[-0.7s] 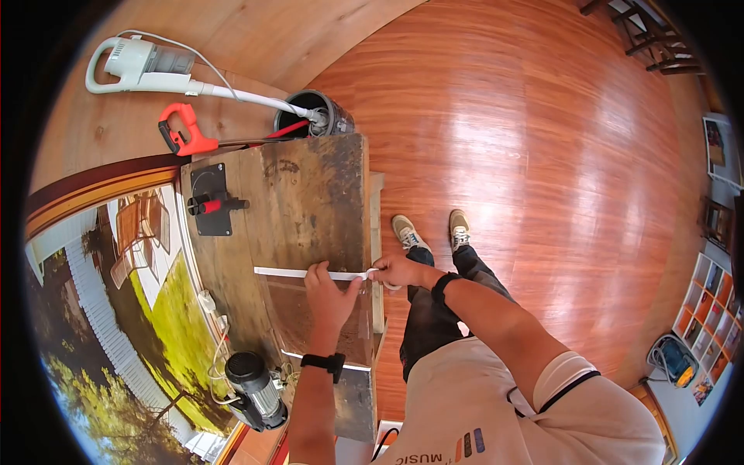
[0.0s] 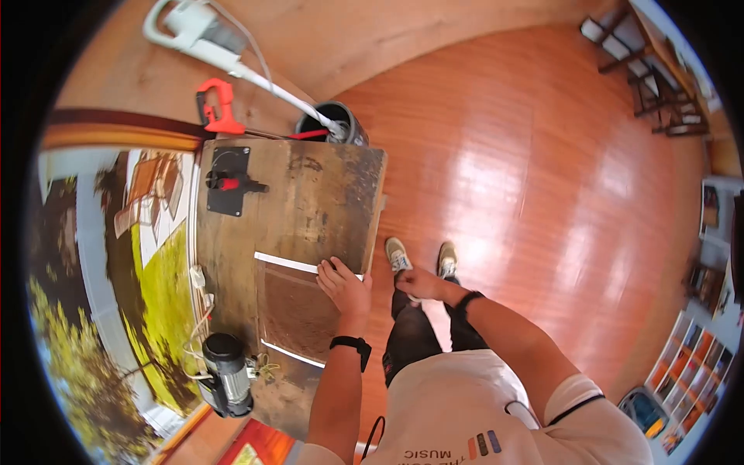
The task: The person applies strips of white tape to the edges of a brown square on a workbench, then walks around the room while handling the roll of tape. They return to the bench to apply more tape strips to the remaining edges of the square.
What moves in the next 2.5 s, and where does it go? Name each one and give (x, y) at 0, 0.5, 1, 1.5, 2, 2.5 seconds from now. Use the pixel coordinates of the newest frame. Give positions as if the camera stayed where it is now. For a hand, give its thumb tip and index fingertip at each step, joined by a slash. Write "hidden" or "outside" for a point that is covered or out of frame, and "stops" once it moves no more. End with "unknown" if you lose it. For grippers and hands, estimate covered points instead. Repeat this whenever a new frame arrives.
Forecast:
small white tape scrap: (413, 299) (519, 309) hidden hidden hidden hidden
left hand: (365, 273)/(333, 258) (345, 343)/(323, 325) (351, 378)/(337, 364) (352, 391)/(335, 382) (354, 375)/(335, 368) (352, 375)/(333, 369)
right hand: (398, 285)/(403, 291) (503, 301)/(504, 301) (402, 319)/(404, 313) (307, 290)/(300, 273) (273, 269)/(253, 257) (275, 270)/(250, 259)

